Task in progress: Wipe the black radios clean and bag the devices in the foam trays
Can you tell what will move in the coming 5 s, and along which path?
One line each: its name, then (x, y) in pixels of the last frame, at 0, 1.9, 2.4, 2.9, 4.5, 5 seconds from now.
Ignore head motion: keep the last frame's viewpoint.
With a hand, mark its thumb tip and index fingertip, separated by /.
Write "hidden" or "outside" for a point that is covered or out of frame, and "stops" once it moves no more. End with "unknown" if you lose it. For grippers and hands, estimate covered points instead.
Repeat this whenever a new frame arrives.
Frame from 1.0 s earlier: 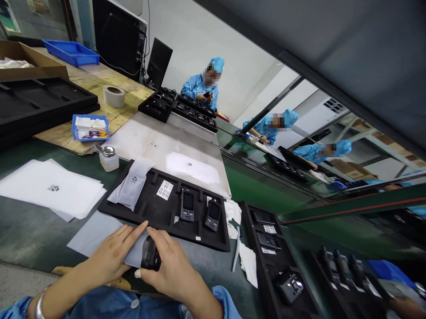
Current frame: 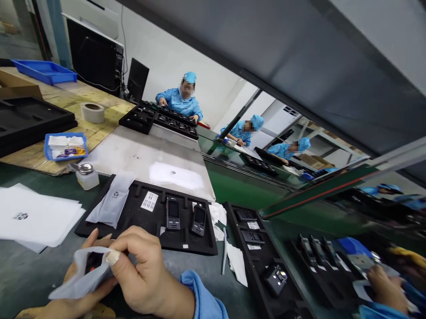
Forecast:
black handheld radio: (92, 266) (145, 212) stops
black handheld radio: (173, 213) (138, 260) (130, 260) (135, 252) hidden hidden
translucent plastic bag: (83, 273) (146, 207) stops
left hand: (112, 269)/(92, 231) (126, 246)/(151, 228) (117, 249)/(145, 232) (128, 272)/(127, 219) (75, 224)/(82, 225) (57, 223)/(59, 231)

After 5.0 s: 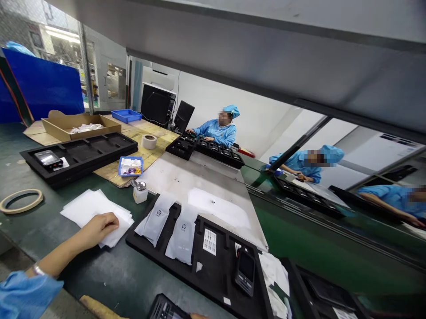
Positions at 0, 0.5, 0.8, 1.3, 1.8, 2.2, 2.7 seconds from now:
black handheld radio: hidden hidden outside (179, 312) (176, 315) (177, 315) (175, 295)
translucent plastic bag: (98, 215) (135, 276) (141, 279) (141, 280) (139, 275) (140, 275) (145, 273)
left hand: (119, 224)/(118, 231) (171, 291)/(168, 300) (171, 284)/(173, 289) (160, 269)/(168, 268) (168, 293)/(182, 301) (175, 289)/(177, 301) (158, 297)/(176, 260)

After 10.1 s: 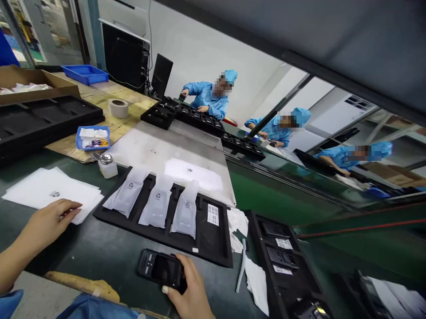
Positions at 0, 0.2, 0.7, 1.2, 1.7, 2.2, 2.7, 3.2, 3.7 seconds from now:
black handheld radio: (161, 269) (161, 270) (161, 270) (161, 270) (173, 274) (169, 276) (152, 279) (147, 264) (114, 259)
translucent plastic bag: (55, 194) (54, 195) (53, 197) (67, 228) (109, 249) (110, 250) (110, 252) (110, 247) (99, 253)
left hand: (79, 209)/(79, 207) (77, 209)/(78, 211) (82, 207)/(83, 208) (96, 233)/(95, 240) (143, 259)/(143, 265) (141, 260)/(143, 262) (135, 253)/(145, 240) (126, 264)/(147, 236) (129, 269)/(130, 225)

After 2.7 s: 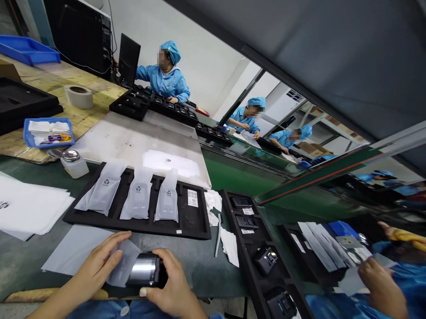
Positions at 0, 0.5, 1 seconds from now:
black handheld radio: (141, 269) (134, 256) (97, 260)
translucent plastic bag: (91, 254) (91, 250) (77, 257)
left hand: (120, 250)/(129, 235) (112, 263)/(131, 231) (115, 265)/(111, 223)
right hand: (145, 289)/(151, 251) (130, 280)/(140, 240) (126, 271)/(129, 242)

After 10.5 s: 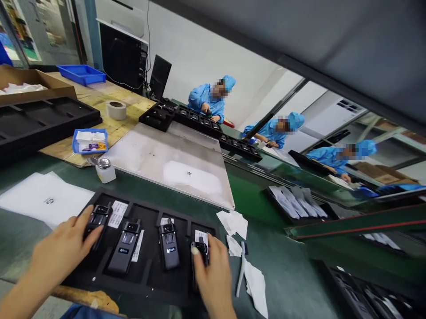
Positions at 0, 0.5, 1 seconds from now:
black handheld radio: hidden (105, 215) (112, 208)
black handheld radio: (169, 245) (171, 241) (176, 231)
black handheld radio: hidden (201, 265) (199, 252)

